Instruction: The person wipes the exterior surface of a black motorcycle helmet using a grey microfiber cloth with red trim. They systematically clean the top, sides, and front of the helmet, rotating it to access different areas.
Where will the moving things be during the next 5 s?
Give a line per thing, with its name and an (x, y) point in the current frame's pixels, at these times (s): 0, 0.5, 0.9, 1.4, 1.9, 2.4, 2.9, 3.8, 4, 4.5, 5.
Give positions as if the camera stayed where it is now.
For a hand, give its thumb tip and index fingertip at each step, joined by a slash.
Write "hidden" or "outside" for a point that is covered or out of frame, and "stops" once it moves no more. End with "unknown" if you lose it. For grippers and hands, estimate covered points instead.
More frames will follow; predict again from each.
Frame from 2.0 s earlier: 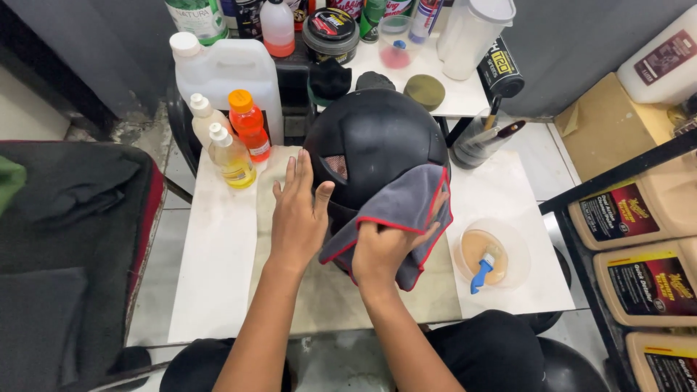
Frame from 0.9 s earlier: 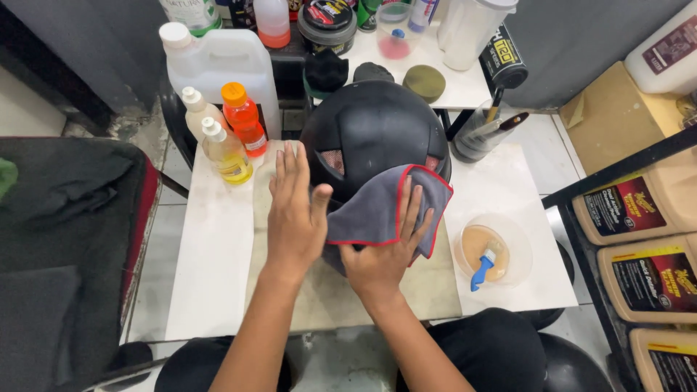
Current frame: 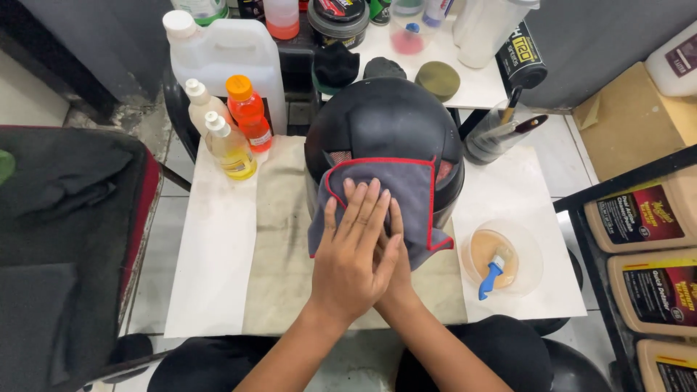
grey microfiber cloth with red trim: (383, 201) (385, 208) (372, 198) (365, 190) (364, 198) (362, 210) (363, 203) (397, 215) (397, 218) (415, 220) (403, 243)
black motorcycle helmet: (383, 152) (386, 153) (389, 158) (388, 156) (384, 155) (381, 156) (387, 159) (393, 162) (395, 162) (409, 164) (407, 163)
left hand: (397, 234)/(387, 194) (405, 237)/(382, 182) (349, 186)/(320, 148) (329, 173)/(307, 140) (340, 198)/(307, 165) (346, 231)/(310, 206) (333, 213)/(305, 189) (349, 290)/(386, 240) (347, 241)/(373, 230) (389, 207)/(384, 178) (382, 203)/(377, 168)
right hand: (352, 233)/(354, 195) (378, 265)/(379, 258) (377, 254)/(359, 245) (379, 256)/(366, 247) (374, 258)/(370, 240) (375, 261)/(371, 243) (369, 257)/(368, 239) (373, 268)/(405, 207) (362, 246)/(394, 216) (408, 237)/(434, 204) (390, 263)/(428, 234)

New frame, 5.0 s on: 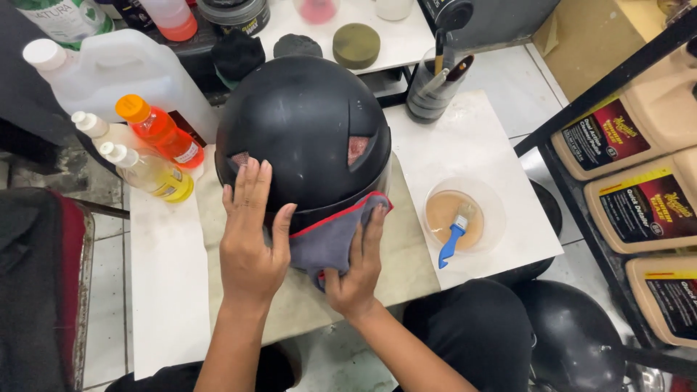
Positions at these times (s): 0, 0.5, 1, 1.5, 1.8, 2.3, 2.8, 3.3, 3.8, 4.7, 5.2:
grey microfiber cloth with red trim: (335, 234) (341, 205) (359, 184) (362, 220) (378, 201) (388, 197) (370, 215) (362, 237) (331, 207) (374, 219) (385, 192)
black motorcycle helmet: (304, 152) (292, 161) (297, 160) (308, 157) (307, 158) (309, 159) (310, 160) (309, 158) (305, 151) (313, 155) (312, 157)
left hand: (289, 202)/(270, 167) (281, 198)/(260, 166) (281, 197)/(259, 164) (281, 195)/(261, 165) (284, 196)/(263, 164) (314, 231)/(272, 171) (309, 232)/(277, 173) (279, 204)/(275, 169) (269, 205)/(273, 168) stops
right hand: (328, 258)/(358, 219) (344, 217)/(379, 174) (367, 188)/(390, 156) (358, 218)/(380, 179) (373, 200)/(373, 188) (380, 199)/(378, 176) (348, 233)/(364, 197) (337, 252)/(354, 228) (282, 237)/(357, 185) (353, 225)/(366, 205) (379, 179)/(375, 174)

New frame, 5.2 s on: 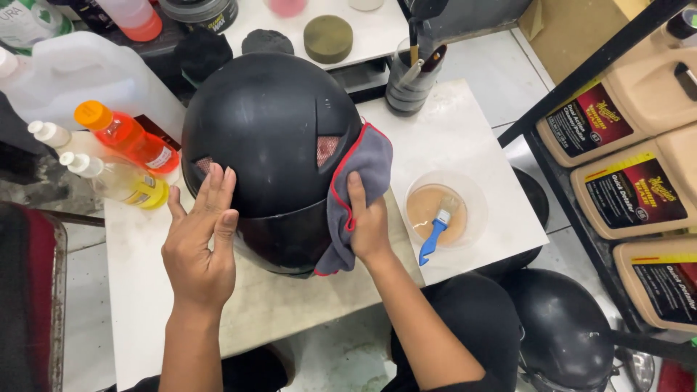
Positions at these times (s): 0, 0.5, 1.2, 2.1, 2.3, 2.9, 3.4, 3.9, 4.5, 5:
grey microfiber cloth with red trim: (357, 191) (348, 199) (350, 212) (341, 251) (341, 239) (335, 250) (337, 255) (345, 238) (284, 235) (264, 236)
black motorcycle helmet: (272, 160) (272, 162) (267, 167) (276, 164) (275, 163) (266, 168) (270, 165) (269, 164) (242, 165) (191, 183)
left hand: (230, 209)/(234, 174) (230, 211)/(231, 177) (234, 214)/(232, 175) (231, 208)/(232, 174) (231, 209)/(231, 175) (230, 209)/(229, 173) (231, 209)/(230, 172) (233, 209)/(231, 173) (206, 209)/(221, 173) (168, 229)/(162, 187)
right hand: (349, 178)/(348, 172) (321, 200)/(345, 180) (342, 203)/(346, 188) (330, 248)/(337, 234) (336, 244)/(342, 232) (306, 253)/(318, 238) (319, 251)/(326, 244) (309, 243)/(325, 228) (248, 251)/(300, 197) (252, 245)/(251, 198)

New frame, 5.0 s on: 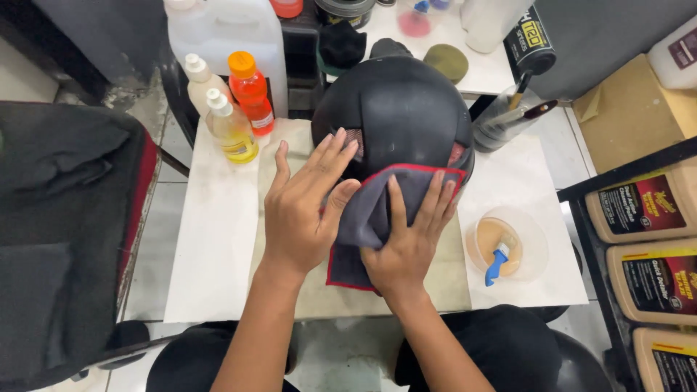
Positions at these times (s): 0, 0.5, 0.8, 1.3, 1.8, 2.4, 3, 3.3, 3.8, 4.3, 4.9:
grey microfiber cloth with red trim: (381, 216) (377, 218) (353, 197) (343, 186) (357, 197) (349, 199) (351, 196) (332, 170) (337, 191) (340, 207) (336, 209)
left hand: (359, 180)/(359, 144) (390, 276)/(396, 258) (372, 257)/(345, 211) (375, 199)/(320, 153) (393, 226)/(371, 185) (387, 228)/(364, 190) (387, 224)/(367, 185) (332, 170)/(311, 140) (357, 205)/(340, 173) (362, 225)/(346, 202) (359, 231)/(344, 210)
right hand: (360, 221)/(387, 178) (369, 232)/(385, 198) (328, 202)/(335, 167) (390, 254)/(402, 221) (414, 246)/(416, 223) (425, 235)/(435, 203) (421, 237)/(427, 205) (417, 241)/(424, 206) (417, 240)/(421, 207) stops

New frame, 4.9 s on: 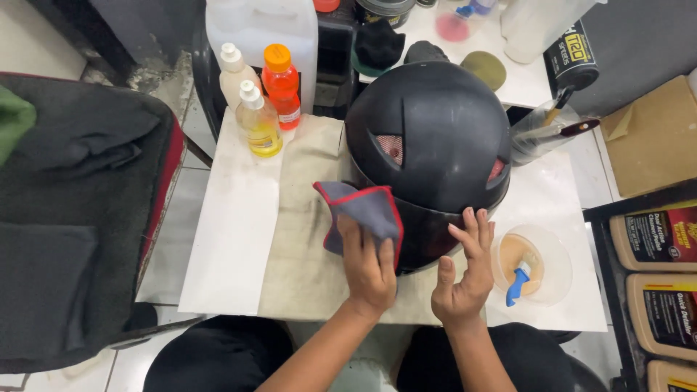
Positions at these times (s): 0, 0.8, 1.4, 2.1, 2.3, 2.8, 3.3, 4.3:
grey microfiber cloth with red trim: (362, 216) (367, 182) (363, 195) (373, 225) (380, 205) (405, 230) (413, 233) (434, 229)
black motorcycle helmet: (427, 163) (424, 162) (425, 163) (428, 163) (434, 163) (448, 163) (472, 163) (460, 166)
left hand: (385, 241)/(369, 217) (386, 202)/(379, 174) (381, 219)/(374, 197) (414, 263)/(406, 246) (395, 222)/(383, 201) (459, 269)/(452, 235) (411, 196)/(433, 183) (426, 173)/(406, 154)
right hand: (449, 257)/(451, 227) (448, 257)/(448, 230) (450, 256)/(448, 233) (465, 254)/(453, 230) (473, 253)/(462, 227) (482, 269)/(475, 226) (398, 244)/(421, 212) (404, 255)/(458, 229)

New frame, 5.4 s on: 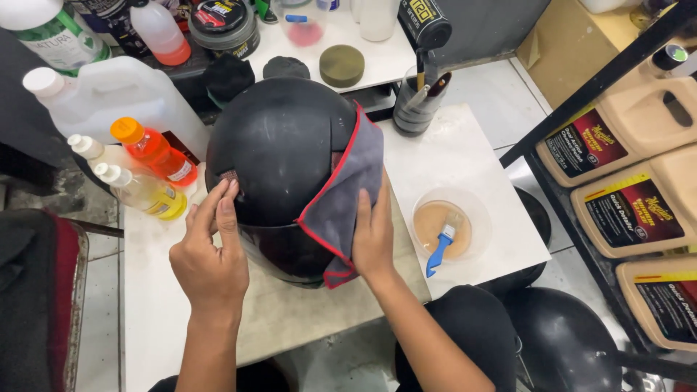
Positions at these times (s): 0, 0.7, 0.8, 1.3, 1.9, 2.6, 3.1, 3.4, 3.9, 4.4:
grey microfiber cloth with red trim: (346, 196) (352, 202) (345, 226) (359, 193) (360, 191) (348, 193) (336, 213) (353, 195) (344, 196) (336, 221)
left hand: (223, 199)/(229, 181) (225, 201)/(228, 183) (223, 201)/(228, 182) (224, 202)/(227, 181) (230, 200)/(230, 180) (236, 203)/(229, 178) (233, 203)/(228, 179) (235, 207)/(227, 180) (238, 204)/(232, 181) (237, 202)/(229, 180)
right hand: (360, 189)/(380, 160) (372, 198)/(385, 173) (361, 222)/(379, 199) (375, 172)/(383, 150) (364, 178)/(382, 151) (356, 185)/(379, 153) (330, 220)/(377, 180) (367, 181)/(378, 158) (338, 198)/(379, 152) (330, 226)/(376, 188)

